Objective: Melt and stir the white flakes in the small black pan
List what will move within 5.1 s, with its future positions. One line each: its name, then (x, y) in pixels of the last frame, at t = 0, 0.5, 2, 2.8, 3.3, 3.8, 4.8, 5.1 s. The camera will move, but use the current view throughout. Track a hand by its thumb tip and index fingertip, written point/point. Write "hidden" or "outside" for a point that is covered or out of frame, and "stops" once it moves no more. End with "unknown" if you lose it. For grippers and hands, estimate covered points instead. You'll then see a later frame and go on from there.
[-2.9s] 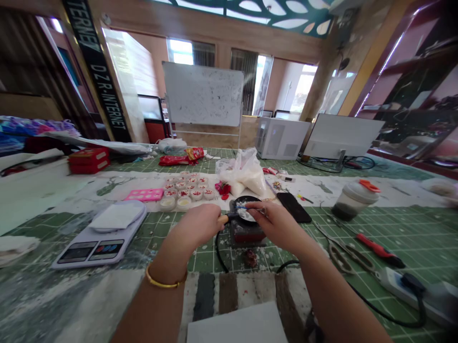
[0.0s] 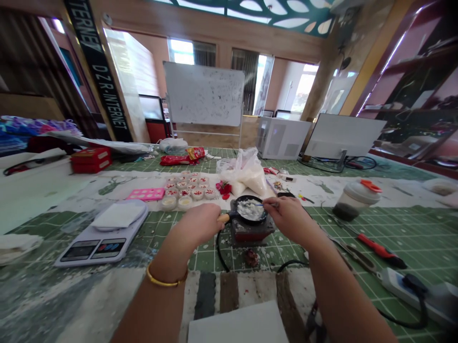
thin metal stirring tool: (264, 205) (257, 211) (259, 208) (264, 203) (260, 213) (263, 203) (261, 203) (261, 213)

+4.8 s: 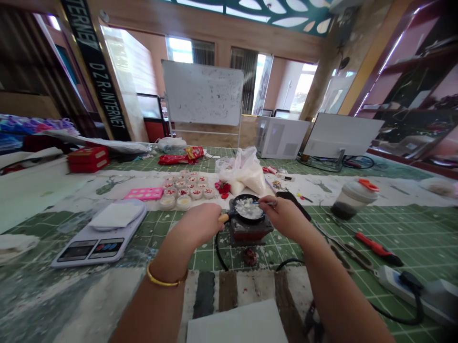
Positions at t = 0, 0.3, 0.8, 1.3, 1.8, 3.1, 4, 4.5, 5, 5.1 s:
thin metal stirring tool: (260, 203) (261, 213) (267, 204) (260, 213) (259, 202) (268, 208) (257, 211) (255, 207) (264, 207) (262, 211)
left hand: (222, 226)/(216, 226) (221, 225)/(215, 226) (220, 226)/(215, 226) (223, 227)/(217, 225) (223, 227)/(216, 226) (221, 221)/(216, 225) (228, 219)/(216, 226) stops
right hand: (267, 202)/(262, 205) (265, 211)/(256, 214) (268, 206)/(264, 209) (260, 211)/(254, 214) (263, 205)/(259, 206) (273, 206)/(269, 213) (259, 208)/(254, 211) (257, 206)/(252, 207) (264, 205)/(261, 213) (262, 207)/(259, 213)

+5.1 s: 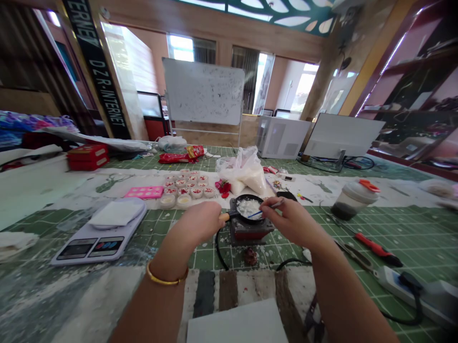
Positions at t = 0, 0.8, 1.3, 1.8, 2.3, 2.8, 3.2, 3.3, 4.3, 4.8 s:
thin metal stirring tool: (263, 211) (263, 204) (267, 214) (263, 204) (260, 215) (258, 203) (259, 204) (266, 202) (264, 204) (269, 213)
left hand: (231, 217)/(215, 225) (227, 220)/(215, 225) (226, 222)/(215, 226) (228, 220)/(216, 225) (227, 221)/(216, 226) (226, 222)/(216, 225) (226, 221)/(216, 225) (225, 222)/(216, 225) (227, 220)/(215, 226) (224, 223)/(215, 225)

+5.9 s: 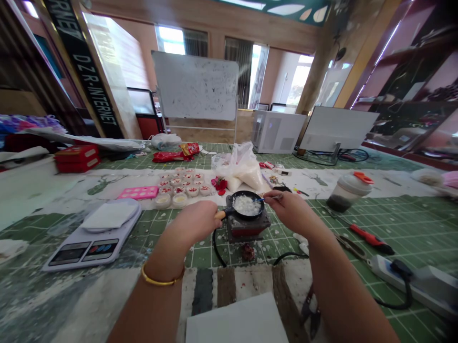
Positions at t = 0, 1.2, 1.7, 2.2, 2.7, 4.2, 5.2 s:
thin metal stirring tool: (266, 196) (267, 204) (260, 199) (260, 207) (259, 200) (263, 197) (276, 197)
right hand: (269, 197)/(265, 200) (266, 202)/(261, 207) (264, 201)/(259, 203) (259, 204)/(253, 207) (264, 201)/(258, 203) (265, 196)/(261, 201) (279, 195)/(277, 204)

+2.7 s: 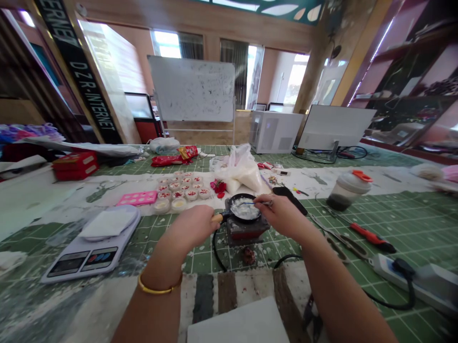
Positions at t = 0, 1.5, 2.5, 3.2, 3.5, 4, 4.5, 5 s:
thin metal stirring tool: (256, 203) (260, 201) (274, 200) (256, 205) (249, 209) (260, 202) (257, 205) (247, 208)
right hand: (261, 205)/(256, 206) (263, 200)/(259, 204) (276, 198)/(275, 207) (260, 205)/(256, 208) (255, 208)/(249, 210) (258, 202)/(254, 204) (257, 207)/(253, 211) (249, 208)/(243, 207)

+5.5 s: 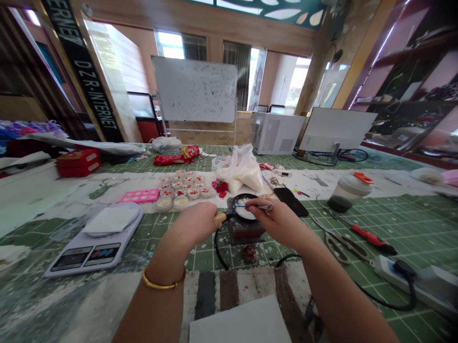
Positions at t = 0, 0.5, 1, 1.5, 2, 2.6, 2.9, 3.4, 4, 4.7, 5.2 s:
thin metal stirring tool: (250, 207) (249, 207) (260, 197) (258, 201) (265, 196) (259, 203) (260, 203) (269, 197) (270, 205) (264, 201) (264, 200)
right hand: (252, 207)/(244, 206) (252, 207)/(246, 208) (259, 198)/(255, 198) (261, 199)/(256, 202) (263, 195)/(259, 198) (261, 201)/(256, 204) (262, 201)/(257, 204) (270, 196)/(267, 200) (266, 205)/(262, 210) (267, 201)/(262, 205) (266, 201)/(262, 204)

